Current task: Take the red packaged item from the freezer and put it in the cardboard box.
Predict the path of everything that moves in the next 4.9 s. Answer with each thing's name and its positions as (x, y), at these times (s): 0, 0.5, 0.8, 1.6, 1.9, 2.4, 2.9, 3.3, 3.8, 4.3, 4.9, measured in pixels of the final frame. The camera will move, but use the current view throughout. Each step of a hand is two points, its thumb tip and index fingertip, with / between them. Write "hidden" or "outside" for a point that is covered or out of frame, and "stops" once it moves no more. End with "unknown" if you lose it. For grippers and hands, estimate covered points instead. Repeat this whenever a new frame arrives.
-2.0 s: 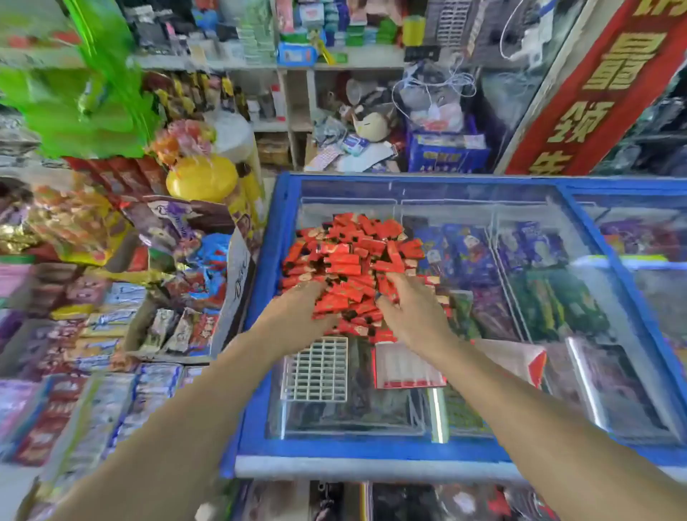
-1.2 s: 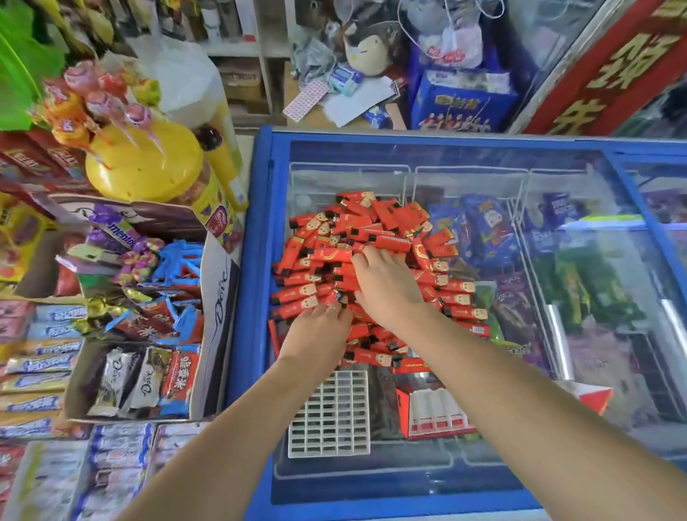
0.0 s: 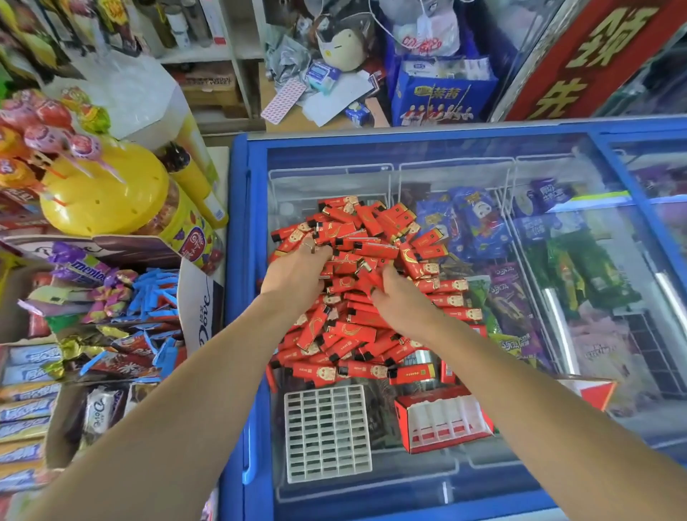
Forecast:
bunch of red lighters: (320, 255) (331, 258) (335, 259) (338, 284) (352, 254) (518, 327) (585, 382) (526, 353) (518, 352) (521, 355) (546, 353)
bunch of red lighters: (375, 279) (403, 253) (382, 256) (379, 259) (437, 271) (597, 341) (629, 387) (612, 388) (579, 394) (576, 397) (595, 415)
left hand: (311, 276)/(324, 250) (330, 270)/(324, 271) (339, 271)/(343, 247) (346, 297)/(335, 280) (374, 278)/(363, 282) (551, 361)/(522, 348) (607, 408)/(590, 377) (545, 380)/(519, 370) (534, 379)/(513, 369) (535, 388)/(501, 362) (581, 381)/(535, 372)
right hand: (374, 288)/(373, 287) (382, 265)/(393, 271) (378, 260)/(380, 236) (380, 273)/(379, 262) (407, 290)/(406, 282) (564, 351)/(558, 349) (597, 390)/(599, 403) (583, 393)/(580, 395) (559, 401)/(545, 391) (555, 400)/(560, 410) (573, 421)/(567, 420)

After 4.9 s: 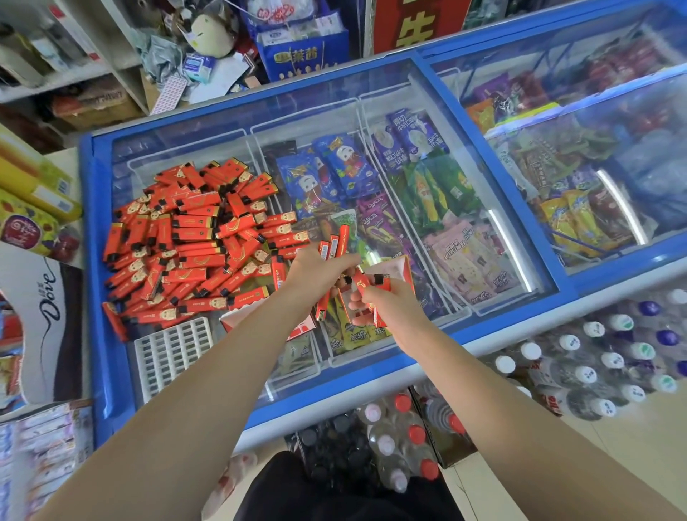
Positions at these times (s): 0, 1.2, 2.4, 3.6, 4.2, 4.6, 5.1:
red cardboard display box with white insert: (380, 281) (380, 281) (380, 281) (380, 281) (369, 295) stops
bunch of red lighters: (334, 246) (326, 260) (337, 257) (339, 259) (317, 246) (317, 240) (330, 267)
bunch of red lighters: (375, 285) (376, 278) (383, 276) (376, 274) (362, 274) stops
red lighter: hidden hidden hidden hidden (330, 303) (345, 283) (386, 276)
left hand: (356, 260)/(339, 267) (342, 277)/(309, 248) (356, 269)/(326, 246) (356, 271)/(341, 263) (342, 247)/(317, 258) (341, 236)/(323, 244) (346, 270)/(323, 260)
right hand: (359, 294)/(352, 294) (364, 286)/(359, 275) (368, 278)/(367, 282) (379, 276)/(375, 270) (382, 270)/(386, 291) (350, 301)/(350, 292) (393, 282)/(387, 273)

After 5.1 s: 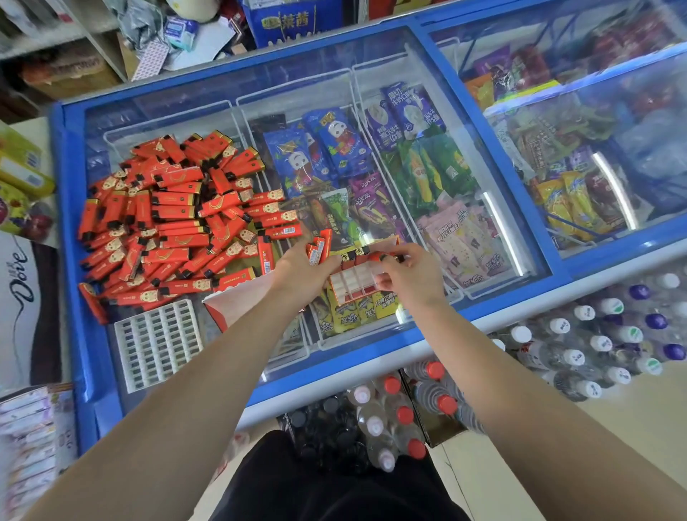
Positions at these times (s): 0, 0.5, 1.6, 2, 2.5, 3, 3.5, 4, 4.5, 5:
bunch of red lighters: (319, 248) (321, 247) (319, 248) (320, 250) (320, 251) (313, 249) (317, 255) (305, 264) (317, 259) (316, 261)
red lighter: (376, 257) (378, 245) (392, 253) (381, 246) stops
red lighter: hidden hidden hidden hidden hidden hidden (323, 265) (334, 273) (347, 280) (335, 283)
left hand: (336, 251)/(313, 240) (338, 252)/(319, 241) (331, 253)/(316, 239) (330, 255)/(325, 255) (331, 256)/(327, 261) (332, 251)/(323, 249) (326, 240)/(329, 251) (324, 250)/(328, 264) (331, 257)/(334, 255) (327, 259)/(331, 259)
right hand: (384, 264)/(378, 255) (378, 255)/(372, 260) (398, 257)/(404, 250) (390, 246)/(398, 244) (390, 247)/(400, 236) (398, 240)/(409, 265) (323, 278)/(334, 270) (340, 293)/(335, 283) (357, 276)/(346, 270) (336, 272)/(344, 283)

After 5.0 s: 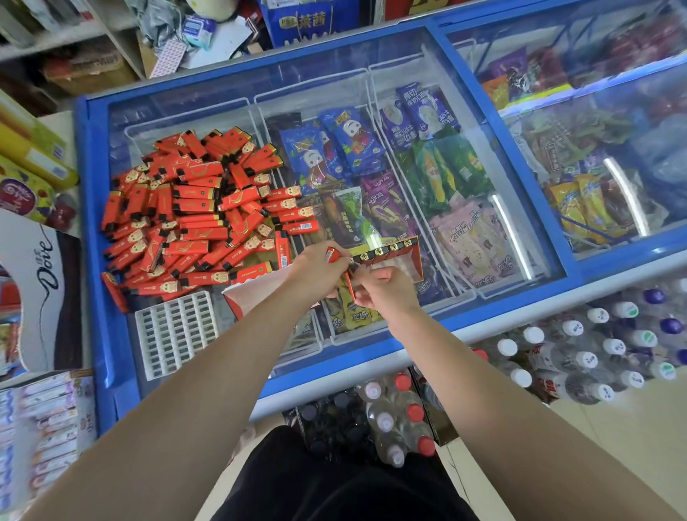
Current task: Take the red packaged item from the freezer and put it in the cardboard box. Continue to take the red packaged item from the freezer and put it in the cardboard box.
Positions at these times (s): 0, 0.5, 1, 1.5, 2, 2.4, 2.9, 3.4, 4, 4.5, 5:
red lighter: hidden (328, 266) (357, 258) (383, 268) (368, 268) (366, 265) hidden hidden hidden hidden hidden
handful of red lighters: hidden hidden hidden hidden hidden hidden hidden hidden hidden (203, 167) (161, 166)
handful of red lighters: hidden hidden hidden hidden hidden hidden hidden hidden hidden (256, 184) (238, 172)
left hand: (345, 255)/(348, 255) (330, 241)/(334, 241) (337, 236)/(344, 235) (347, 258)/(352, 252) (347, 259)/(350, 256) (309, 244)/(317, 241) (212, 253)/(207, 245) (214, 238)/(208, 214) (232, 209)/(231, 188) (206, 184)/(213, 191) (156, 167)/(166, 158)
right hand: (352, 267)/(360, 279) (365, 257)/(368, 278) (362, 276)/(366, 267) (380, 279)/(375, 262) (365, 270)/(378, 266) (372, 256)/(378, 273) (281, 230)/(278, 223) (254, 230)/(236, 220) (257, 239)/(241, 218) (252, 193)/(252, 187) (237, 175)/(249, 163)

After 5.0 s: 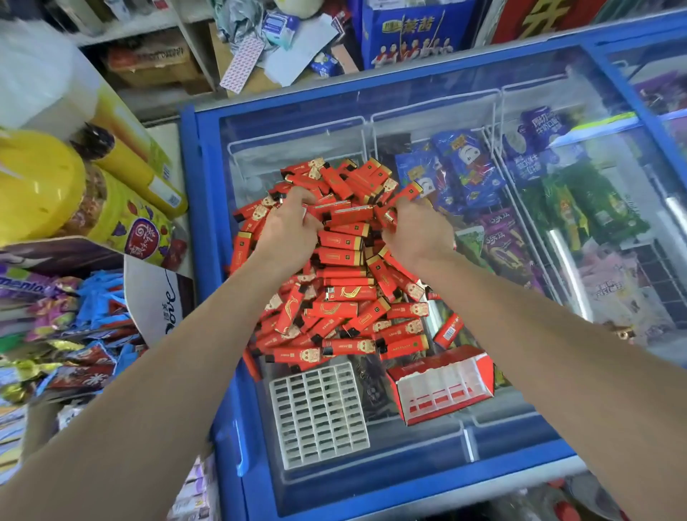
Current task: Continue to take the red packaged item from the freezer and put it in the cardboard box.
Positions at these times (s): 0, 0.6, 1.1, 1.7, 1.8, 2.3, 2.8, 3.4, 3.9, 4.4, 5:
handful of red lighters: (309, 212) (342, 189) (320, 179) (303, 197) (308, 201) (311, 206) (326, 204) (506, 296) (573, 352) (566, 345) (560, 344)
handful of red lighters: (388, 219) (407, 197) (403, 180) (347, 169) (343, 170) (345, 175) (391, 180) (601, 292) outside (636, 369) (649, 375)
left hand: (306, 213)/(314, 201) (349, 220)/(350, 189) (328, 182)/(326, 180) (310, 210)/(303, 196) (318, 222)/(309, 200) (321, 228)/(309, 208) (332, 223)/(322, 201) (525, 327)/(506, 312) (596, 379)/(563, 353) (576, 364)/(558, 349) (569, 363)/(552, 348)
right hand: (388, 224)/(399, 209) (397, 213)/(404, 206) (388, 199)/(390, 175) (342, 186)/(347, 184) (336, 185)/(341, 185) (349, 190)/(347, 185) (382, 192)/(395, 164) (588, 281)/(593, 272) (675, 377)/(681, 377) (615, 372)/(607, 355) (632, 361)/(626, 362)

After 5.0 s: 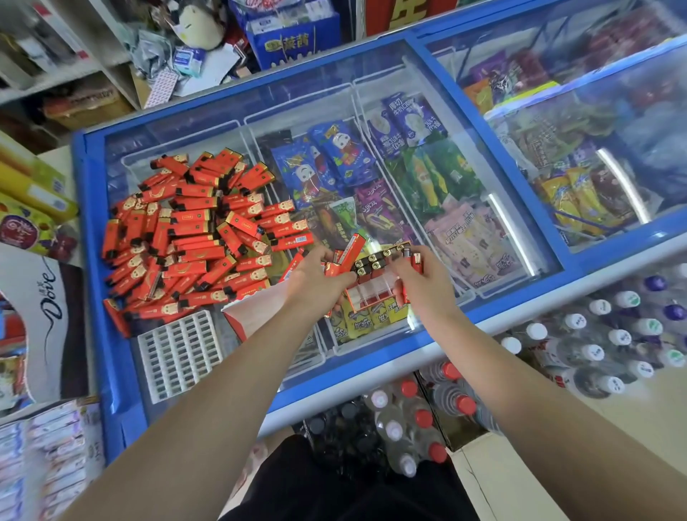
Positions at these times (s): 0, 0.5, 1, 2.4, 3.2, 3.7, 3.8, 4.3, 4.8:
handful of red lighters: (409, 271) (413, 280) (412, 262) (414, 258) (418, 275) (420, 253) (420, 253) (425, 253) (409, 264)
right hand: (395, 262)/(394, 264) (415, 267)/(409, 262) (404, 266)/(398, 254) (401, 258)/(397, 253) (418, 255)/(413, 258) (421, 255)/(411, 241) (417, 255)/(410, 245) (414, 252)/(419, 246) (412, 257)/(420, 251)

